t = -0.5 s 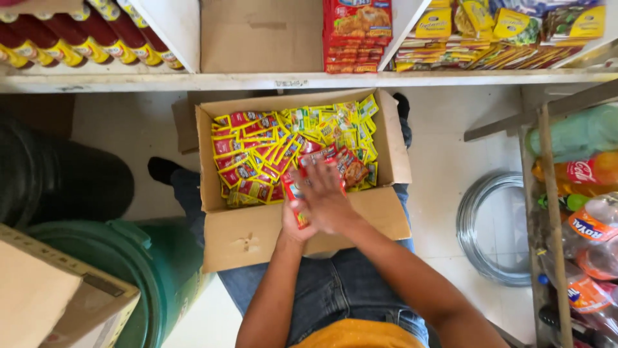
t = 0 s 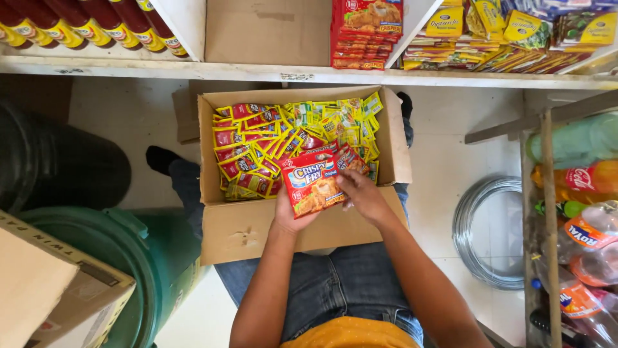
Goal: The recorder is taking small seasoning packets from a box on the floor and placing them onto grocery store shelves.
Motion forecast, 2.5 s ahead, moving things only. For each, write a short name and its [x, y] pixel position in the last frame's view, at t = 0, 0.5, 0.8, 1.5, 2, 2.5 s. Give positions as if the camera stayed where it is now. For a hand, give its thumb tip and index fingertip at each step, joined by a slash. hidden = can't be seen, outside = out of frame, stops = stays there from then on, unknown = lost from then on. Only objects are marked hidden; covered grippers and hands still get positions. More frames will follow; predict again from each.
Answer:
stack of red Crispy Fry packets: [315, 183] [325, 173] [323, 168] [336, 127] [358, 53] [364, 35]
left hand: [288, 172]/[317, 164] [306, 172]/[310, 169] [308, 177]/[308, 171] [312, 146]/[302, 122] [331, 72]/[323, 47] [340, 42]/[337, 21]
right hand: [340, 177]/[336, 177] [353, 171]/[349, 175] [354, 175]/[349, 166] [365, 152]/[365, 132] [391, 87]/[393, 79] [392, 60]/[387, 60]

